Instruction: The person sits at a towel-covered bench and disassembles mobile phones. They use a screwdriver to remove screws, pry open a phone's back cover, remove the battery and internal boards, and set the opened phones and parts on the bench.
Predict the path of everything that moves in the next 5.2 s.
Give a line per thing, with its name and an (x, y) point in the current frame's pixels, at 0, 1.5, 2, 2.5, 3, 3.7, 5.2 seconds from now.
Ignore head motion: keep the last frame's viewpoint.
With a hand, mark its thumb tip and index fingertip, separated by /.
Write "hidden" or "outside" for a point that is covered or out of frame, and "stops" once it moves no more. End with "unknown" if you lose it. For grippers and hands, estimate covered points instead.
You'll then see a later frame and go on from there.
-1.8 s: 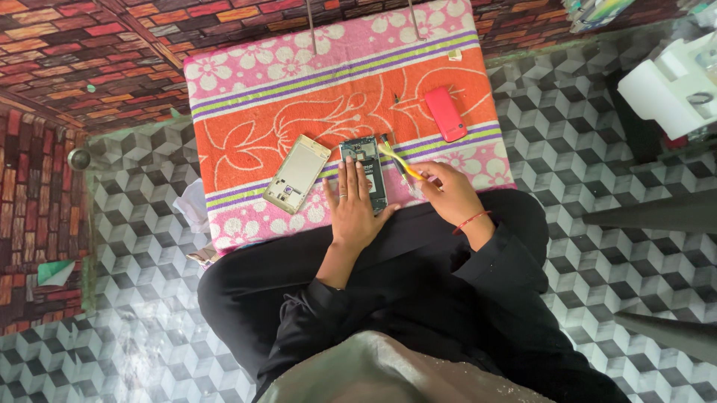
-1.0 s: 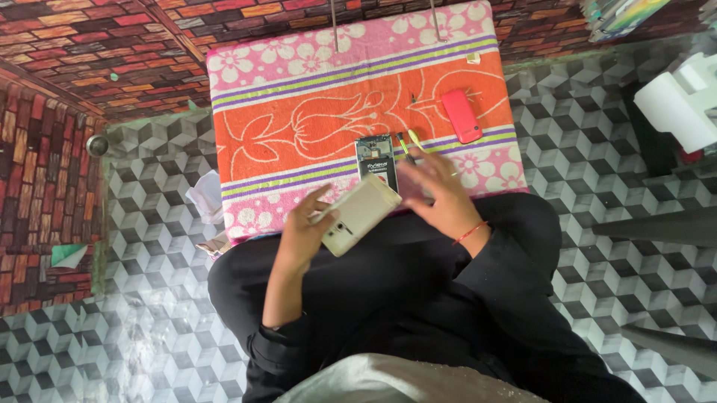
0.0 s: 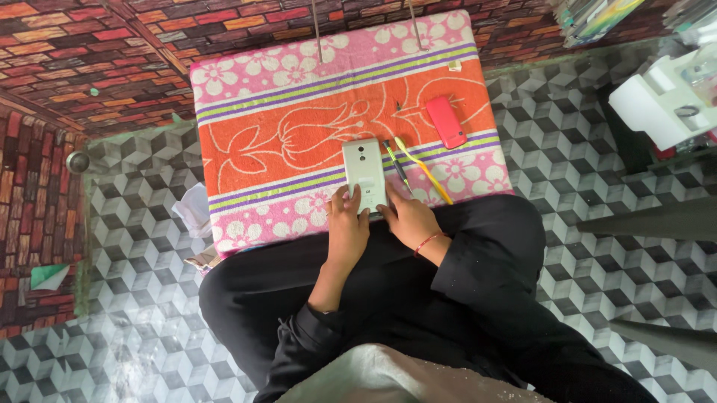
gold phone back cover: (364, 175) (362, 184) (356, 183) (352, 189) (353, 196) (350, 189) (354, 214)
white smartphone: hidden hidden (347, 184) (344, 184) (352, 192) (348, 178) (354, 211)
left hand: (366, 211)/(358, 187) (356, 215)/(342, 187) (355, 211)/(341, 183) (335, 217)/(338, 179) (336, 214)/(333, 195) (332, 203)/(323, 178) (340, 217)/(339, 206)
right hand: (380, 208)/(386, 180) (386, 213)/(382, 195) (371, 227)/(362, 209) (383, 190)/(386, 150) (379, 189)/(382, 177) (375, 182)/(378, 165) (374, 209)/(360, 199)

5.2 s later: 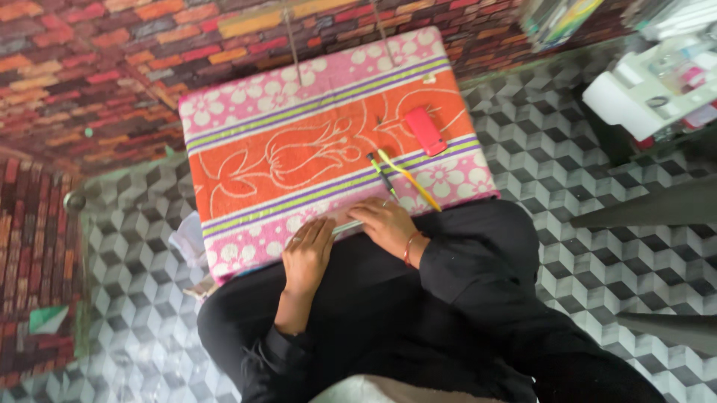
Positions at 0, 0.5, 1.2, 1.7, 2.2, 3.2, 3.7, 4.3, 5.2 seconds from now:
gold phone back cover: (346, 228) (350, 239) (356, 225) (359, 230) (360, 231) hidden hidden hidden hidden
white smartphone: (345, 225) (350, 237) (356, 223) (359, 227) (361, 228) (644, 103) outside hidden hidden
red mobile phone: (425, 131) (425, 131) (425, 131) (425, 131) (425, 131) (425, 131) (425, 131) (424, 128) (362, 168)
left hand: (332, 232)/(330, 221) (343, 244)/(332, 226) (350, 232)/(337, 222) (346, 234)/(337, 224) (347, 237)/(339, 220) (361, 236)/(328, 204) (362, 242)/(324, 209) (379, 232)/(335, 213) (381, 223)/(354, 204)
right hand: (366, 222)/(351, 212) (377, 236)/(366, 224) (378, 226)/(370, 215) (381, 230)/(374, 218) (383, 236)/(376, 221) (643, 123)/(654, 121) outside (419, 135)/(426, 110) (375, 178)/(356, 153)

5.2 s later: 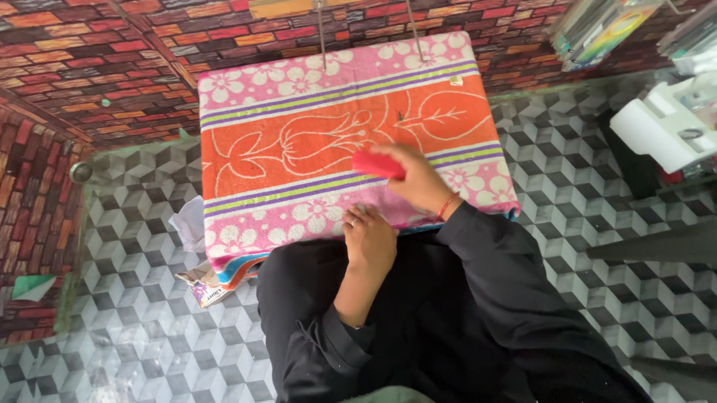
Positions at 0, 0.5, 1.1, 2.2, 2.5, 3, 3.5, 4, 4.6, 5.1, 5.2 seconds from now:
red mobile phone: (379, 165) (370, 181) (364, 182) (275, 189) stops
black smartphone body: hidden hidden (668, 112) (351, 193) (352, 192) (356, 190) (352, 190) (372, 196) (371, 206) (371, 212) (371, 212)
black phone back cover: hidden hidden (669, 107) (346, 189) (346, 189) (427, 140) (431, 145) stops
black battery with red logo: hidden hidden hidden hidden hidden (353, 186) (351, 187) (371, 204) (374, 213) hidden hidden
left hand: (389, 230)/(363, 206) (368, 214)/(351, 181) (368, 212)/(346, 185) (354, 235)/(337, 204) (356, 237)/(341, 204) (360, 235)/(347, 198) (370, 233)/(347, 182) (391, 256)/(381, 217) (383, 244)/(376, 201) (387, 253)/(374, 191) (388, 254)/(374, 189)
right hand: (390, 179)/(374, 151) (446, 137)/(460, 103) (623, 127)/(652, 119) (368, 219)/(358, 190) (358, 223)/(360, 190) (424, 166)/(442, 140) (363, 227)/(369, 183) (399, 190)/(403, 158) (391, 203)/(382, 183) (393, 245)/(376, 188) (393, 247)/(376, 186)

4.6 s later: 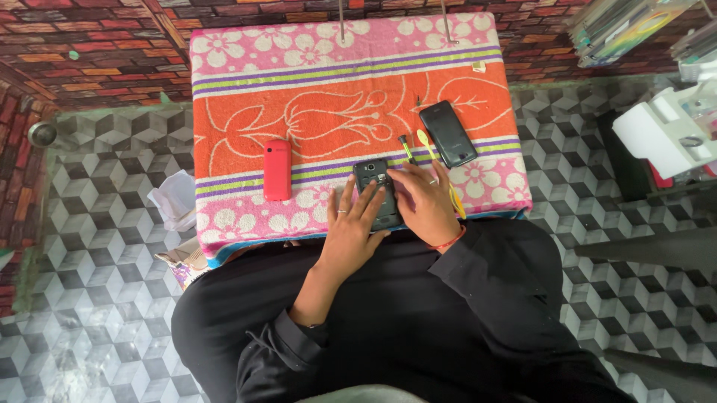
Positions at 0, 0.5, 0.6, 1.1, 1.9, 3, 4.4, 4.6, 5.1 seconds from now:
black smartphone body: (376, 194) (376, 200) (376, 200) (375, 199) (372, 200) (371, 191) (367, 182) stops
black battery with red logo: (379, 201) hidden hidden hidden hidden hidden (369, 189) stops
black and green screwdriver: (409, 153) (409, 153) (409, 153) (409, 153) (409, 153) (409, 153) (408, 196) (403, 199) (394, 224)
left hand: (386, 234)/(383, 190) (389, 244)/(381, 179) (390, 244)/(380, 176) (389, 243)/(380, 174) (384, 242)/(381, 171) (378, 226)/(377, 169) (371, 227)/(355, 162) stops
right hand: (398, 193)/(391, 170) (397, 236)/(386, 176) (397, 238)/(386, 174) (394, 237)/(387, 174) (386, 244)/(392, 170) (386, 230)/(390, 167) (402, 204)/(411, 190) (402, 205)/(411, 197) (403, 257)/(400, 249)

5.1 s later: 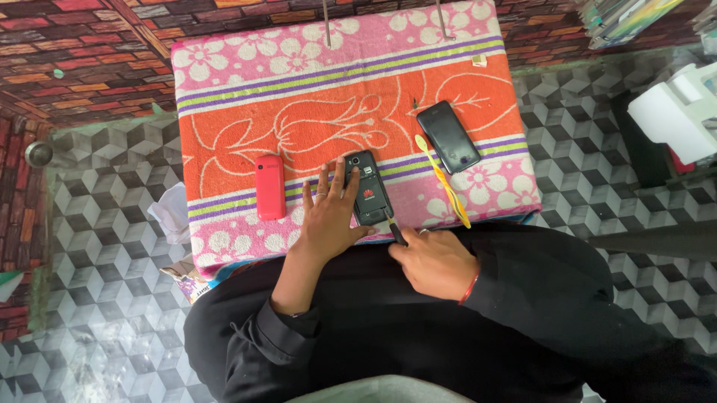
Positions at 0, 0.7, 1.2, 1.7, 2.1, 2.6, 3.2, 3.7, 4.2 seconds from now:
yellow toothbrush: (444, 180) (444, 180) (444, 180) (444, 180) (444, 180) (444, 180) (444, 180) (436, 164) (429, 149)
black battery with red logo: (370, 196) (370, 196) (369, 190) (352, 175) (337, 182) (319, 191) stops
black and green screwdriver: (397, 232) (395, 224) (403, 197) (418, 180) (412, 170) (404, 164) (405, 175) (405, 184) (405, 184)
left hand: (373, 236)/(354, 169) (372, 210)/(354, 168) (371, 204)/(356, 176) (338, 171)/(334, 169) (319, 178)/(311, 183) (319, 209)/(321, 193) (358, 224)/(365, 202) (362, 224)/(365, 206) (369, 226)/(364, 209)
right hand: (408, 265)/(404, 257) (399, 257)/(401, 247) (395, 233)/(397, 200) (407, 215)/(406, 189) (409, 205)/(409, 178) (408, 189)/(394, 168) (392, 186)/(373, 169) (408, 164)/(401, 155) (434, 166)/(431, 143)

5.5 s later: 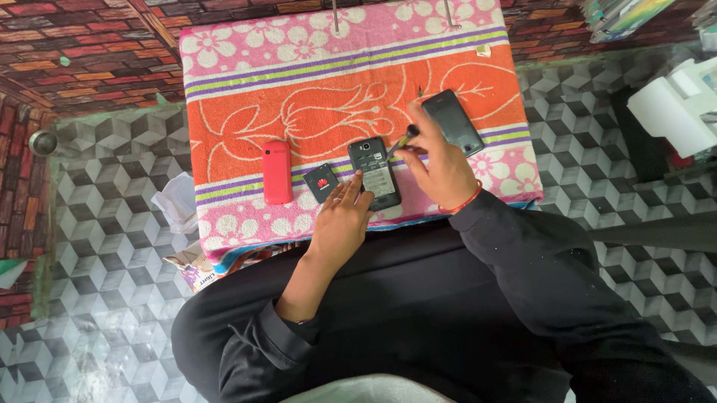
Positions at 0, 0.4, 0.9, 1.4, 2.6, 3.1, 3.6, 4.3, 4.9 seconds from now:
black and green screwdriver: (402, 141) (389, 151) (388, 150) (384, 145) (391, 138) (391, 137) (392, 138) (392, 138) (383, 149)
right hand: (399, 154)/(410, 112) (388, 160)/(384, 136) (385, 159)/(382, 133) (385, 155)/(373, 126) (386, 151)/(398, 123) (388, 149)/(399, 123) (386, 151)/(400, 126) (385, 151)/(397, 126) (380, 158)/(387, 136)

